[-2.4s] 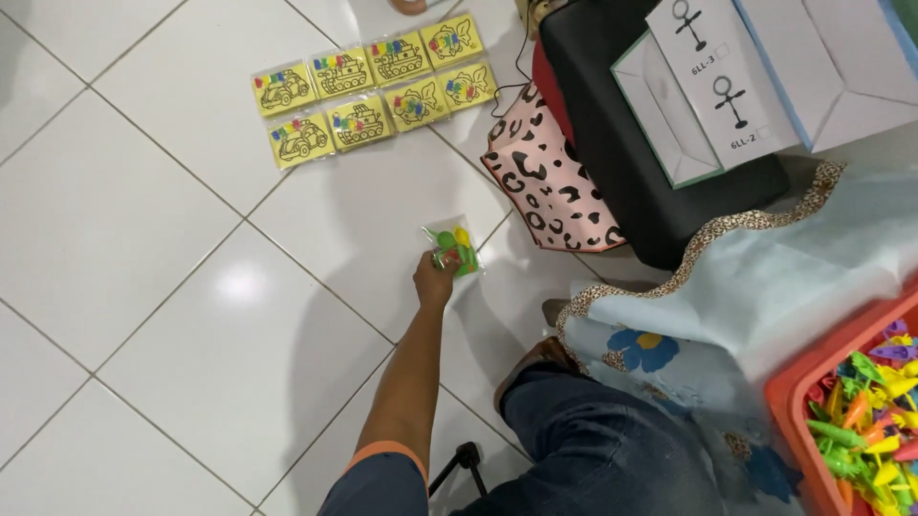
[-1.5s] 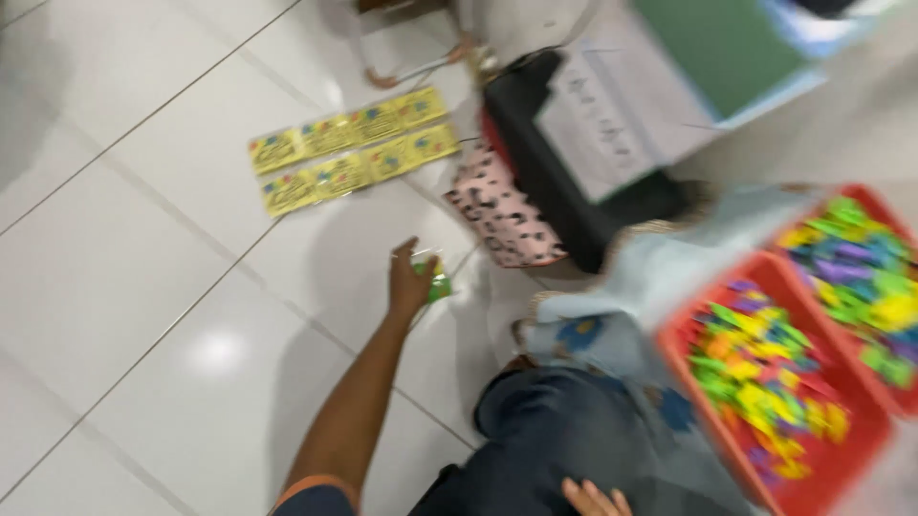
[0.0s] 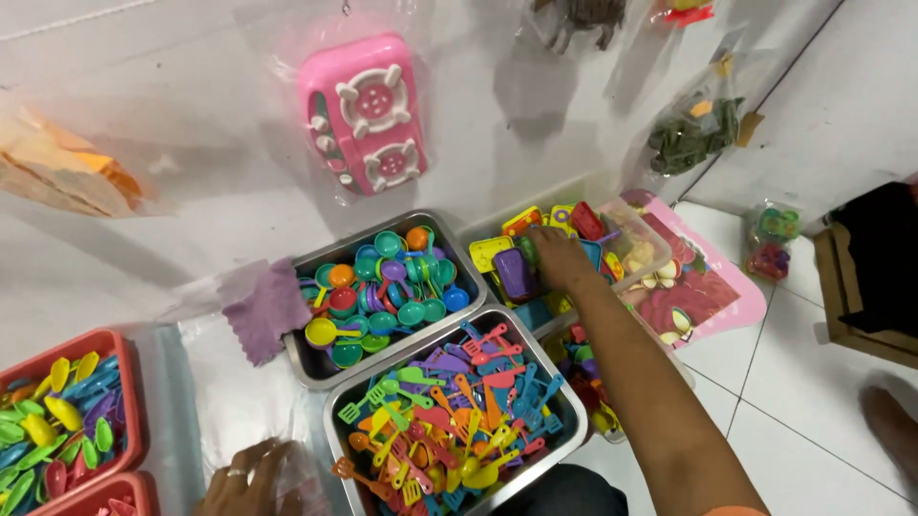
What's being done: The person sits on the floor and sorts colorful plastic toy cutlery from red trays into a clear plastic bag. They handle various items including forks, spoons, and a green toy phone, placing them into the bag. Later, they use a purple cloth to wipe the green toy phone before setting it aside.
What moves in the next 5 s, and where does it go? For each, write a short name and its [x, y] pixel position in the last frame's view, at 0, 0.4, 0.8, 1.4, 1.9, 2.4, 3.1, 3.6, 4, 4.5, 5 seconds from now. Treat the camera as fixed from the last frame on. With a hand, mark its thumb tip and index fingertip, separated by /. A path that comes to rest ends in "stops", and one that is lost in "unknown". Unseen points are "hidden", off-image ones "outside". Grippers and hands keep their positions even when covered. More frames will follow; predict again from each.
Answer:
green toy stove: [526, 251] [567, 271] [561, 337] [524, 294] [545, 306] [574, 347] [578, 378] [572, 344] [578, 385] [608, 411] [603, 409]
purple cloth: [267, 310] [267, 310] [267, 310] [632, 296] [626, 301] [751, 397] [648, 389] [601, 387] [648, 395] [682, 406] [694, 403]
left hand: [294, 494]/[285, 445] [305, 468]/[297, 416] [507, 408]/[501, 319] [556, 294]/[558, 266] [583, 318]/[579, 288] [564, 303]/[604, 312] [568, 352]/[591, 359] [541, 324]/[603, 325] [569, 344]/[584, 359] [620, 381]/[624, 409] [606, 370]/[614, 417]
right hand: [541, 268]/[527, 234] [584, 277]/[587, 272] [597, 344]/[588, 321] [635, 286]/[651, 267] [648, 273]/[653, 284] [724, 337]/[730, 339] [601, 418]/[634, 392] [570, 442]/[588, 418] [602, 433]/[626, 404] [626, 430]/[662, 404] [635, 419]/[687, 399]

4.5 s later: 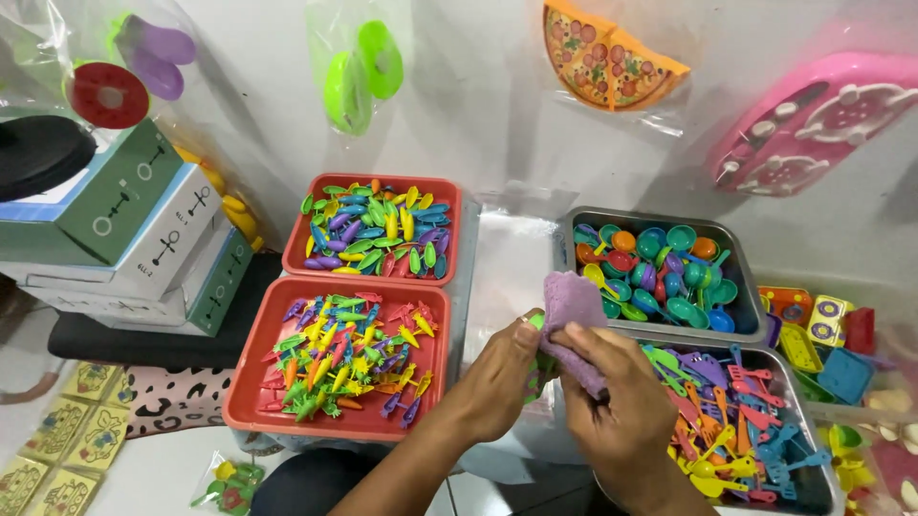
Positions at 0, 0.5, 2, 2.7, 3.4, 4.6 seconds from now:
green toy stove: [536, 354] [533, 354] [488, 318] [524, 323] [512, 342] [507, 327]
purple cloth: [574, 324] [579, 318] [509, 353] [528, 356] [546, 327] [534, 345]
left hand: [528, 321]/[561, 346] [516, 315]/[555, 358] [461, 286]/[514, 257] [491, 308]/[547, 307] [491, 299]/[530, 278] [469, 296]/[528, 267]
right hand: [561, 367]/[575, 328] [568, 352]/[599, 315] [519, 407]/[495, 372] [519, 395]/[515, 363] [550, 387]/[520, 325] [531, 386]/[512, 331]

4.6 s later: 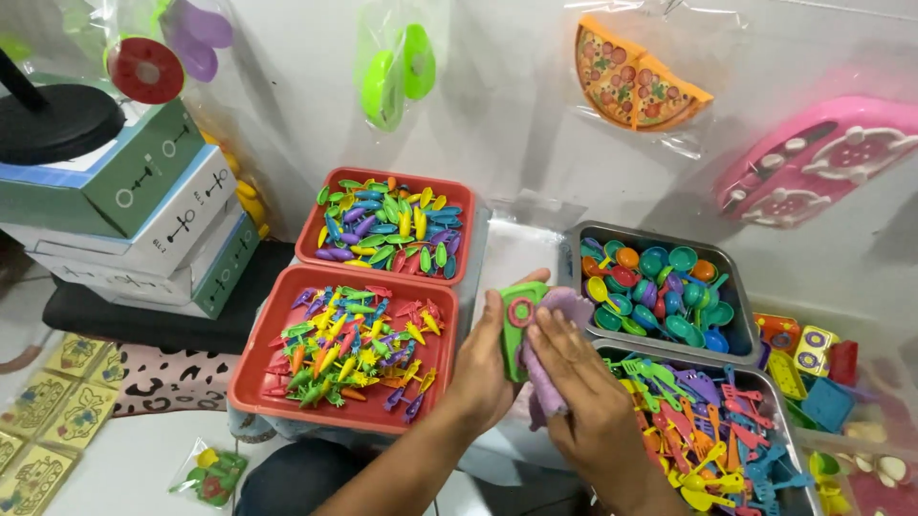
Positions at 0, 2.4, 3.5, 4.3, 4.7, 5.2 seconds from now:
green toy stove: [522, 327] [578, 339] [561, 340] [560, 319] [558, 311] [544, 316]
purple cloth: [555, 344] [639, 342] [599, 333] [590, 341] [587, 334] [580, 339]
right hand: [542, 386]/[528, 330] [622, 331]/[621, 302] [586, 347]/[592, 313] [586, 361]/[577, 320] [583, 365]/[572, 320] [574, 372]/[565, 325]

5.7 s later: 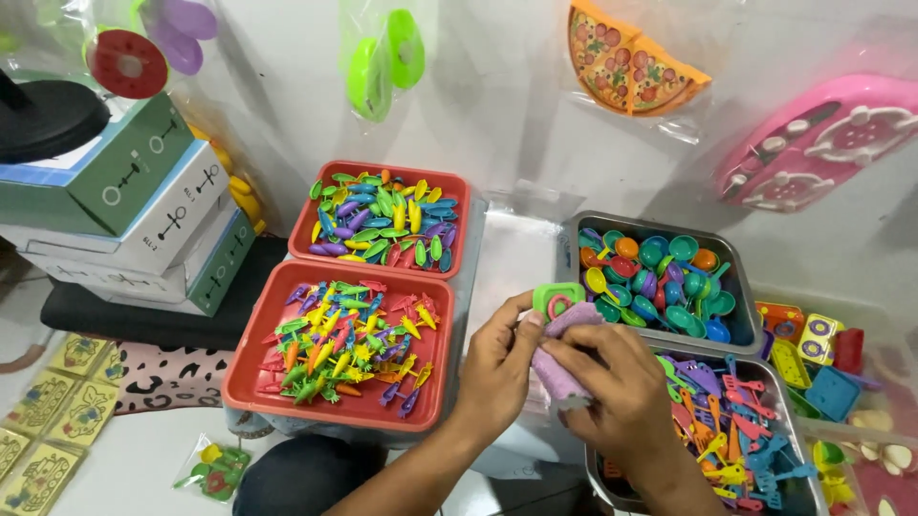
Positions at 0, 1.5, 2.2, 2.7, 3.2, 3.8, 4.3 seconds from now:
green toy stove: [556, 310] [526, 313] [551, 309] [554, 295] [562, 300] [546, 302] [547, 300]
purple cloth: [562, 354] [587, 349] [607, 338] [551, 350] [570, 344] [561, 347] [554, 358]
left hand: [536, 321]/[554, 297] [514, 302]/[503, 258] [539, 315]/[558, 287] [524, 308]/[555, 289] [534, 317]/[565, 299] [518, 305]/[549, 282] [514, 301]/[548, 277]
right hand: [556, 385]/[545, 344] [586, 332]/[570, 320] [592, 328]/[601, 319] [546, 363]/[542, 322] [554, 354]/[553, 315] [559, 366]/[547, 319] [552, 384]/[531, 339]

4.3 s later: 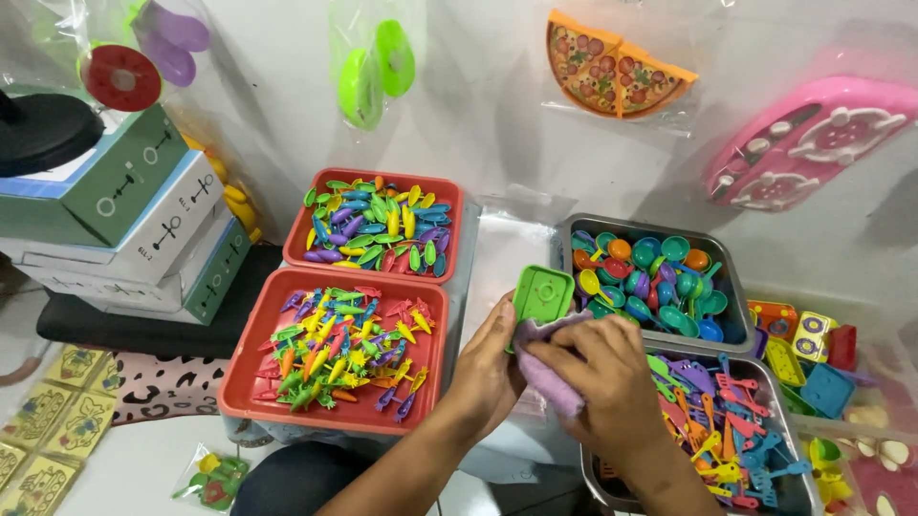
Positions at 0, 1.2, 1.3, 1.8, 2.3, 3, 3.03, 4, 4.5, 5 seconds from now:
green toy stove: [539, 304] [541, 309] [549, 312] [545, 311] [534, 312] [554, 318] [552, 318] [561, 331] [550, 307] [505, 292]
purple cloth: [546, 361] [591, 362] [576, 356] [569, 363] [616, 341] [593, 347] [598, 352] [607, 347] [630, 332] [632, 324]
left hand: [506, 306]/[540, 282] [509, 309]/[540, 278] [515, 312]/[545, 281] [517, 316]/[544, 292] [506, 311]/[530, 289] [535, 327]/[557, 301] [532, 325]/[557, 300] [540, 333]/[568, 303] [539, 330]/[547, 294] [508, 336]/[520, 277]
right hand: [545, 388]/[524, 344] [584, 366]/[571, 322] [567, 363]/[563, 323] [559, 371]/[554, 335] [601, 331]/[609, 311] [578, 349]/[572, 313] [579, 346]/[571, 313] [592, 353]/[592, 309] [616, 322]/[600, 298] [614, 305]/[615, 295]

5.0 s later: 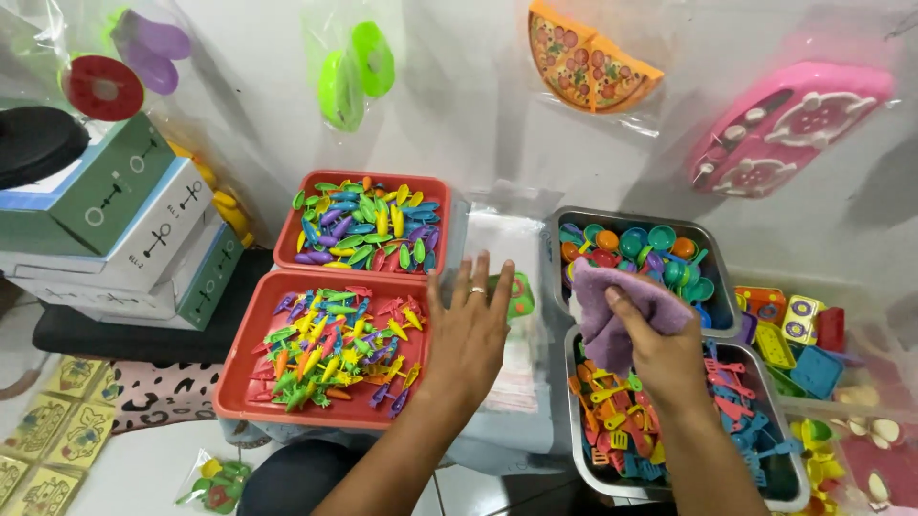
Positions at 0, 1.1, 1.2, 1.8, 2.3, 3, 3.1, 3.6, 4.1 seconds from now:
purple cloth: [620, 312] [528, 320] [532, 295] [549, 320] [547, 335] [427, 296] [427, 292] [478, 293] [464, 281]
small purple toy cup: hidden hidden hidden hidden hidden hidden hidden [789, 441] [799, 359]
left hand: [500, 327]/[510, 269] [525, 315]/[525, 282] [530, 329]/[516, 274] [536, 338]/[545, 346] [537, 335]/[543, 326] [404, 280]/[410, 266] [408, 276]/[417, 260] [459, 270]/[467, 258] [418, 268]/[449, 255]
right hand: [602, 294]/[604, 284] [526, 406]/[554, 329] [550, 358]/[554, 326] [568, 324]/[577, 306] [543, 350]/[576, 290] [843, 417]/[826, 404] [843, 427]/[864, 399] [770, 439]/[777, 434] [794, 383]/[832, 357]

